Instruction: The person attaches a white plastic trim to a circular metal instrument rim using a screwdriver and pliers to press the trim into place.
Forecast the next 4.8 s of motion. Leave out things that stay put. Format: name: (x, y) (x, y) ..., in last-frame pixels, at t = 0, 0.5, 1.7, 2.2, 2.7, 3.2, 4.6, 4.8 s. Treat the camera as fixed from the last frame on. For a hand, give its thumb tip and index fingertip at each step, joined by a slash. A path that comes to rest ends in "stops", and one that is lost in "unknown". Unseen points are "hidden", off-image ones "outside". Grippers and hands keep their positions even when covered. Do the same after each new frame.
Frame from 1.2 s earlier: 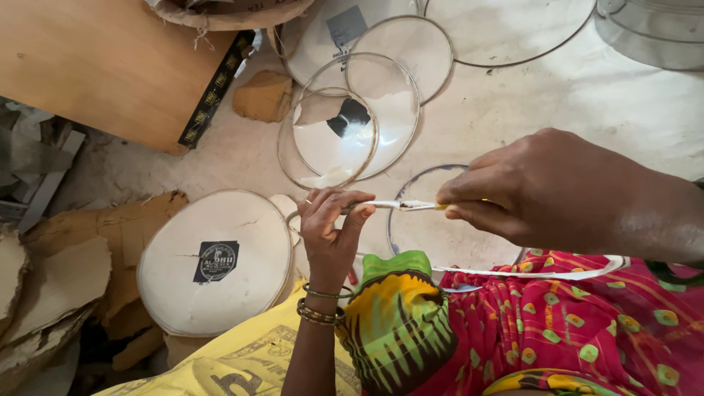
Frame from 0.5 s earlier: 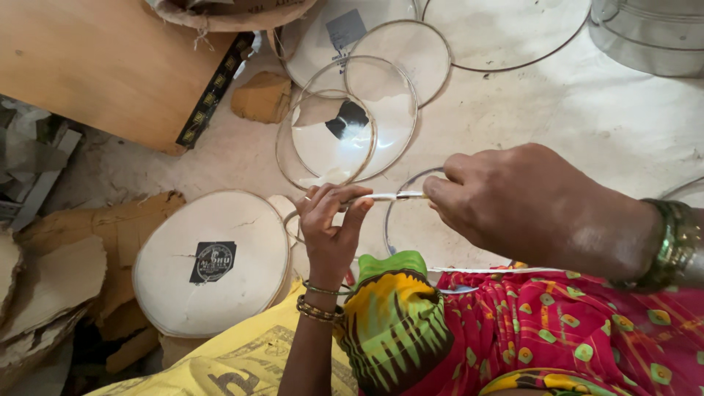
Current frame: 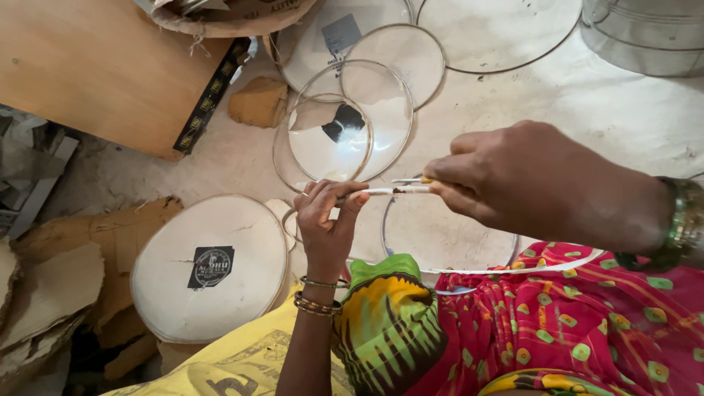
metal rim with white plastic trim: (385, 191) (384, 192) (382, 195) (382, 194) (380, 195) (378, 192) (399, 220) (369, 189)
small yellow-handled screwdriver: (427, 179) (430, 186) (422, 195) (423, 197) (422, 196) (415, 192) (403, 205) (394, 188)
left hand: (368, 192)/(362, 188) (368, 193)/(362, 187) (365, 195)/(358, 188) (366, 196)/(357, 187) (366, 196)/(358, 189) (364, 194)/(357, 188) (352, 213)/(344, 204) (358, 191)/(351, 187)
right hand: (440, 199)/(433, 180) (445, 203)/(438, 185) (436, 214)/(437, 195) (441, 215)/(448, 198) (438, 217)/(444, 199) (435, 209)/(439, 194) (411, 207)/(405, 207) (395, 199)/(388, 186)

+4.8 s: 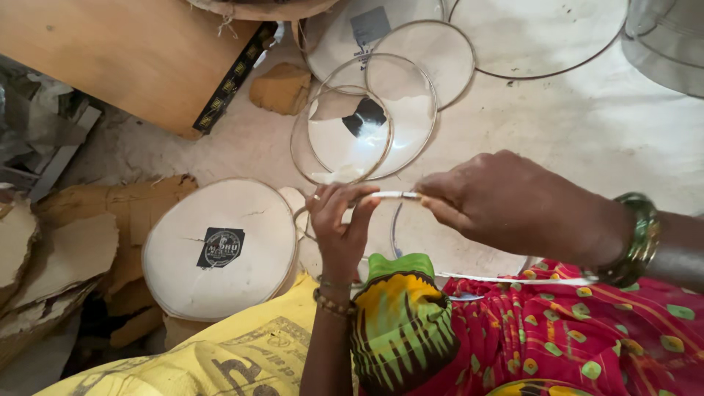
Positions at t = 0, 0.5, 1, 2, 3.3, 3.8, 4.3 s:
metal rim with white plastic trim: (394, 195) (452, 139) (448, 122) (442, 56) (471, 142) (479, 98) (519, 131)
small yellow-handled screwdriver: (420, 197) (412, 150) (406, 147) (447, 126) (521, 211) (514, 83) (698, 123)
left hand: (381, 196)/(374, 191) (376, 142)/(375, 140) (369, 136)/(368, 133) (394, 143)/(392, 123) (443, 149)/(430, 116) (459, 159)/(453, 129) (439, 162)/(453, 138)
right hand: (422, 208)/(414, 194) (416, 164)/(418, 144) (404, 160)/(407, 148) (439, 142)/(444, 119) (535, 229)/(518, 223) (522, 100)/(499, 95) outside

